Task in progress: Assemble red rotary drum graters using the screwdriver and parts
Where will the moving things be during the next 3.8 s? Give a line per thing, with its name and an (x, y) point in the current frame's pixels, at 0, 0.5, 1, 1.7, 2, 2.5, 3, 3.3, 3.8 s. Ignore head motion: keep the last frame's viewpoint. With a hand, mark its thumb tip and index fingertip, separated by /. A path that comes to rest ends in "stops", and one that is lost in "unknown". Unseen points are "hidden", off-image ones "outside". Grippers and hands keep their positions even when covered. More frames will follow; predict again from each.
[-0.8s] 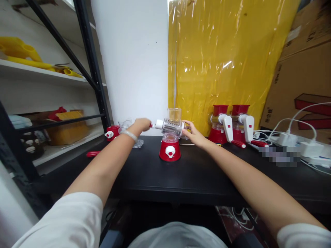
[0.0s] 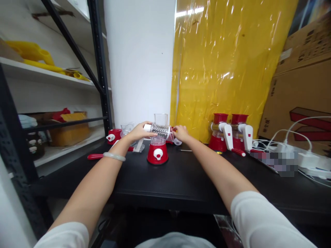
red plastic food pusher: (173, 133) (172, 132) (172, 134) (173, 135) (172, 133) (180, 105) (179, 103) (177, 102) (174, 108)
left hand: (157, 134)/(155, 125) (156, 135)/(154, 125) (158, 136)/(156, 126) (158, 135)/(157, 125) (158, 135)/(157, 126) (162, 135)/(159, 125) (167, 134)/(160, 124) (166, 132)/(161, 123) (165, 132)/(161, 123)
right hand: (172, 131)/(172, 130) (170, 134)/(172, 126) (169, 132)/(172, 128) (170, 132)/(170, 130) (170, 133)/(170, 127) (176, 111)/(184, 101) (179, 105)/(180, 98) (180, 103)/(180, 95) (180, 106)/(176, 104)

